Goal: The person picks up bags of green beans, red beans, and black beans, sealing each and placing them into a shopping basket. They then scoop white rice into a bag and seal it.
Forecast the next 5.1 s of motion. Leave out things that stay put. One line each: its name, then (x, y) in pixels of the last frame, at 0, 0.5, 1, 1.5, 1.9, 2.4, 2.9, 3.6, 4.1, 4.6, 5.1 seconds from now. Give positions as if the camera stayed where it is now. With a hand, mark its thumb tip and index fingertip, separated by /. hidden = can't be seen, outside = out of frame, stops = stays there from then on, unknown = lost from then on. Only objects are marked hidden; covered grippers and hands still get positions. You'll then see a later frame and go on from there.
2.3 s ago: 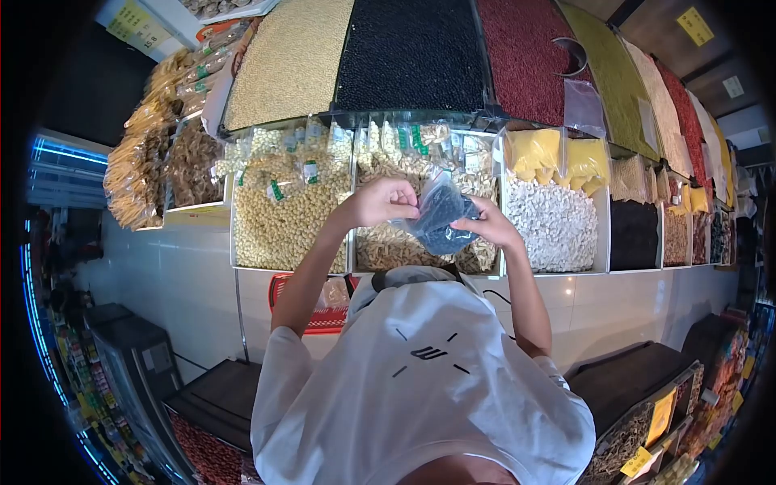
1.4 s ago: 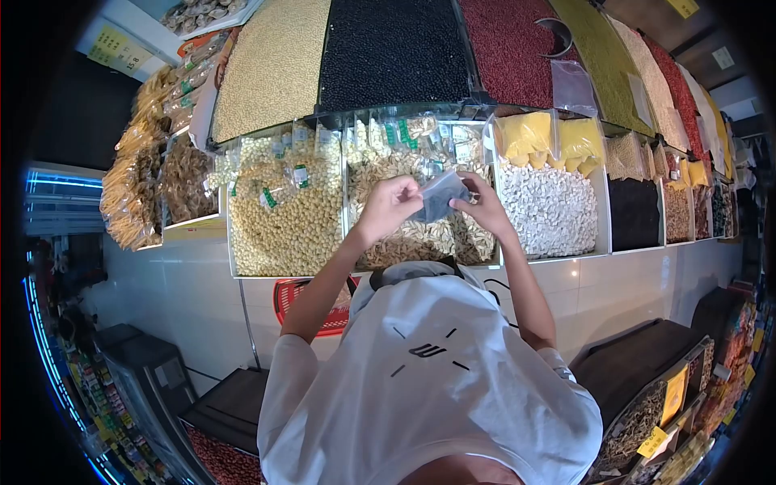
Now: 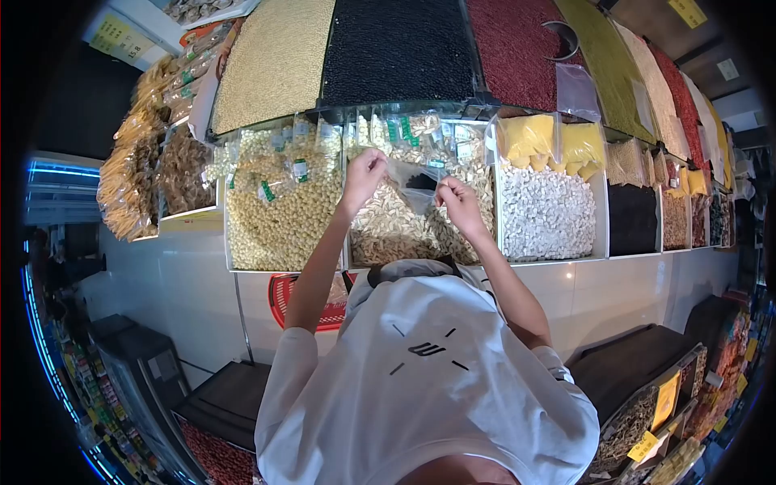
clear zip bag for black beans: (415, 186) (420, 144) (429, 73) (429, 72) (429, 23) (418, 41) stops
red shopping basket with black handle: (309, 301) (309, 301) (309, 301) (309, 301) (309, 301) (309, 301) (315, 317) (227, 361) (197, 336) (180, 288) (177, 262)
left hand: (385, 162)/(383, 157) (428, 169)/(419, 145) (405, 72)/(411, 79) (403, 66)/(407, 72) outside/(403, 6) (335, 298)/(329, 294) (367, 328)/(363, 326) (291, 347)/(288, 344) (237, 318)/(238, 323) (201, 275)/(207, 285) (220, 269)/(222, 273)
right hand: (441, 188)/(441, 199) (436, 147)/(439, 140) (448, 82)/(445, 87) (455, 72)/(450, 81) (465, 5)/(456, 14) (501, 207)/(494, 209) (416, 278)/(413, 276) (342, 354)/(345, 350) (279, 315)/(282, 314) (252, 255)/(256, 257) (230, 250)/(235, 250)

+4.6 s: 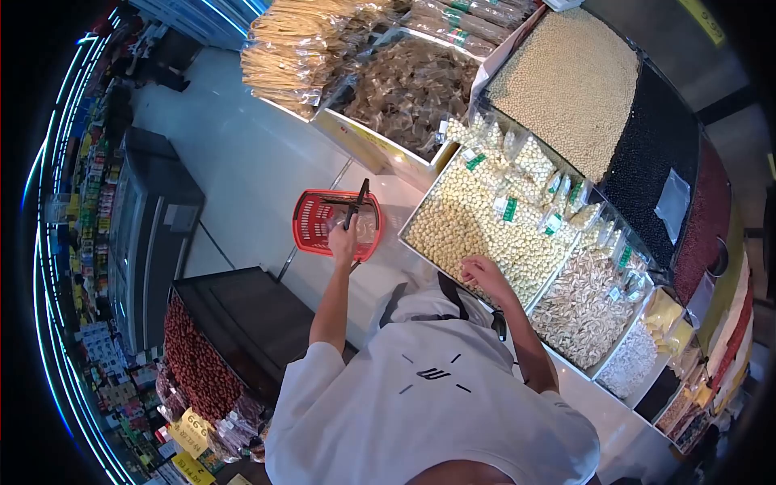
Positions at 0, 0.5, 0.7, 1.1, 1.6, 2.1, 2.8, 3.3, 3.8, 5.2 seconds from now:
red shopping basket with black handle: (337, 224) (364, 201) (364, 201) (345, 197) (323, 188) (340, 196) (344, 197) (342, 189) (354, 195) (354, 195)
clear zip bag for soybeans: hidden hidden hidden hidden hidden (359, 202) (358, 200) (320, 201) (331, 227) (485, 240)
left hand: (356, 216)/(349, 227) (395, 235)/(389, 236) (390, 240)/(387, 231) (379, 269)/(377, 249) (343, 245)/(343, 243) (359, 212)/(358, 212) (371, 210)/(371, 210) (327, 221)/(326, 216) (308, 232)/(315, 227) (456, 237)/(462, 233)
right hand: (466, 264)/(462, 265) (444, 240)/(443, 239) (414, 225)/(416, 220) (384, 230)/(388, 225) (387, 209)/(389, 208) (395, 207)/(399, 203) (400, 201)/(408, 199) (392, 199)/(394, 189) (453, 352)/(460, 362) (504, 367)/(496, 381)

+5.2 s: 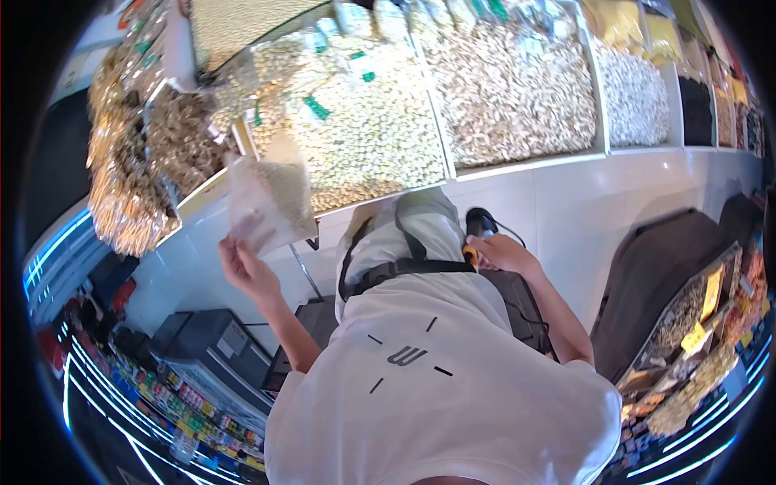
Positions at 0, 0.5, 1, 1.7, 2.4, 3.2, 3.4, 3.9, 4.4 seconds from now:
clear zip bag for soybeans: (272, 198) (237, 196) (211, 172) (237, 197) (336, 150) (278, 188) (278, 191) (273, 172) (285, 104)
empty clear plastic bag: hidden hidden hidden (301, 124) (280, 201) (290, 193) stops
left hand: (237, 240)/(242, 227) (202, 218)/(210, 210) (155, 193)/(163, 190) (180, 217)/(183, 210) (235, 241)/(231, 240) (274, 235)/(276, 234) (245, 234)/(238, 222) (300, 220)/(295, 179) (311, 212)/(277, 175)
right hand: (471, 239)/(481, 255) (321, 188)/(310, 135) (263, 191)/(251, 126) (274, 183)/(263, 173) (353, 153)/(361, 126) (274, 194)/(280, 177) (278, 183)/(283, 181) (309, 218)/(305, 163) (281, 191)/(295, 129)

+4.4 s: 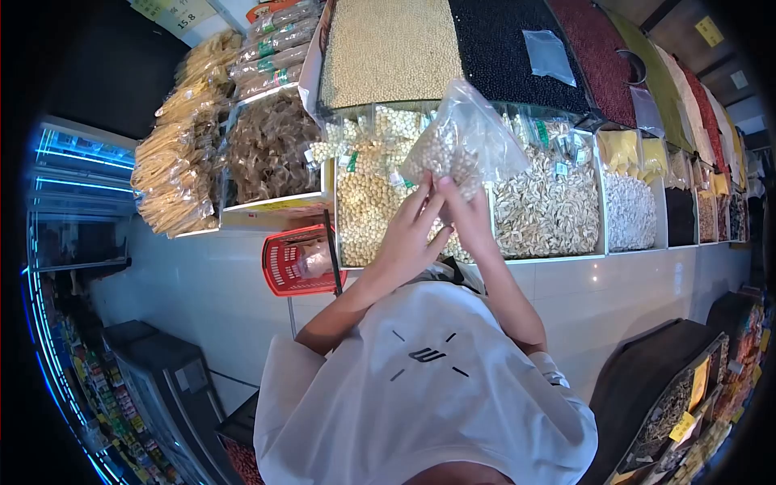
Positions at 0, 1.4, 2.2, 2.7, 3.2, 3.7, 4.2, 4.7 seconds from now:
clear zip bag for soybeans: (462, 143) (432, 215) (422, 184) (412, 134) (412, 91) (408, 47) (377, 52) (377, 52)
left hand: (443, 219)/(439, 182) (425, 205)/(424, 206) (410, 193)/(405, 172) (413, 146)/(416, 138) (390, 101)/(398, 109) (369, 17)/(375, 23) (338, 112)/(342, 117) (510, 306)/(508, 305)
right hand: (431, 195)/(448, 164) (432, 200)/(434, 213) (443, 164)/(439, 181) (431, 150)/(434, 142) (436, 96)/(430, 109) (437, 16)/(433, 27) (485, 145)/(481, 148) (517, 340)/(514, 309)

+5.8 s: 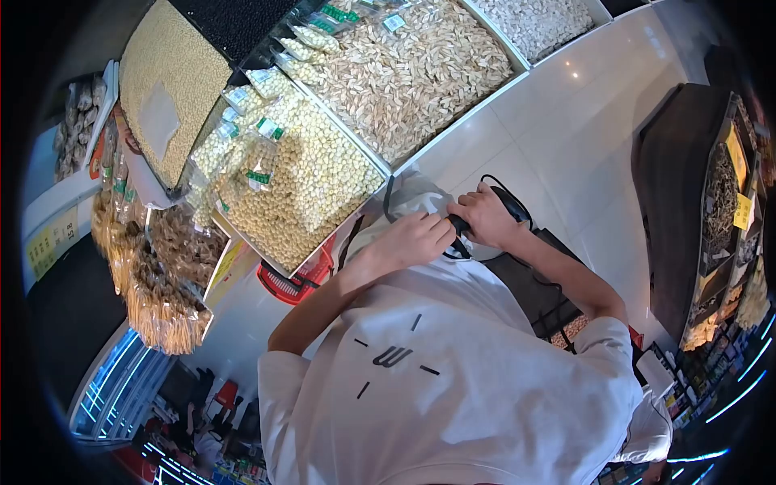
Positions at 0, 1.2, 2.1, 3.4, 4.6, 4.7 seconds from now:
red shopping basket with black handle: (296, 272) (296, 272) (296, 272) (296, 272) (315, 274) (322, 270)
left hand: (437, 238)/(442, 231) (438, 237)/(455, 226) (436, 244)/(462, 242) (334, 260)/(328, 255) (363, 322)/(363, 323) (377, 321)/(375, 321)
right hand: (466, 226)/(457, 212) (455, 189)/(458, 210) (450, 199)/(455, 208) (432, 187)/(448, 186) (356, 310)/(349, 307) (367, 323)/(358, 323)

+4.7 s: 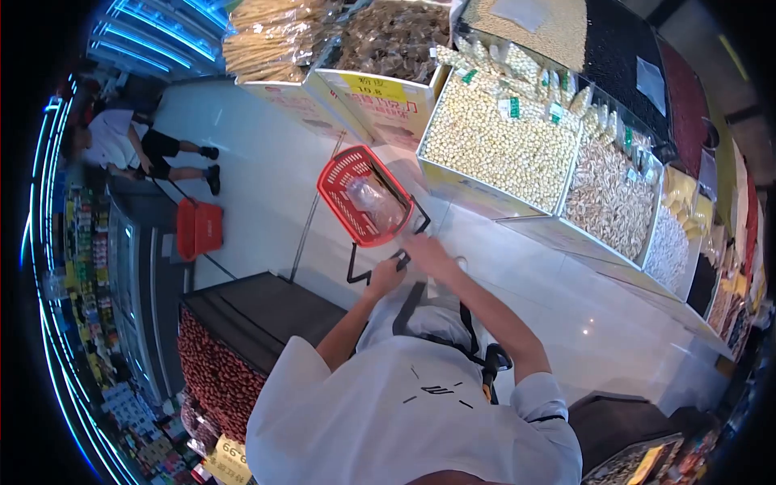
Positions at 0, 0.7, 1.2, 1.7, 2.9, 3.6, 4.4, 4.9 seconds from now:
red shopping basket with black handle: (365, 195) (392, 248) (453, 292) (492, 325) (553, 310) (577, 321) (599, 333) (618, 334)
left hand: (403, 268)/(399, 267) (394, 352)/(392, 343) (417, 379)/(418, 371) (441, 387)/(450, 378) (493, 308)/(495, 304) (537, 322)/(539, 318) (570, 344)/(570, 342) (611, 328)/(609, 329)
right hand: (415, 259)/(409, 249) (394, 347)/(396, 339) (423, 374)/(425, 371) (443, 384)/(446, 381) (488, 307)/(489, 305) (536, 323)/(538, 318) (574, 349)/(575, 344) (607, 332)/(607, 328)

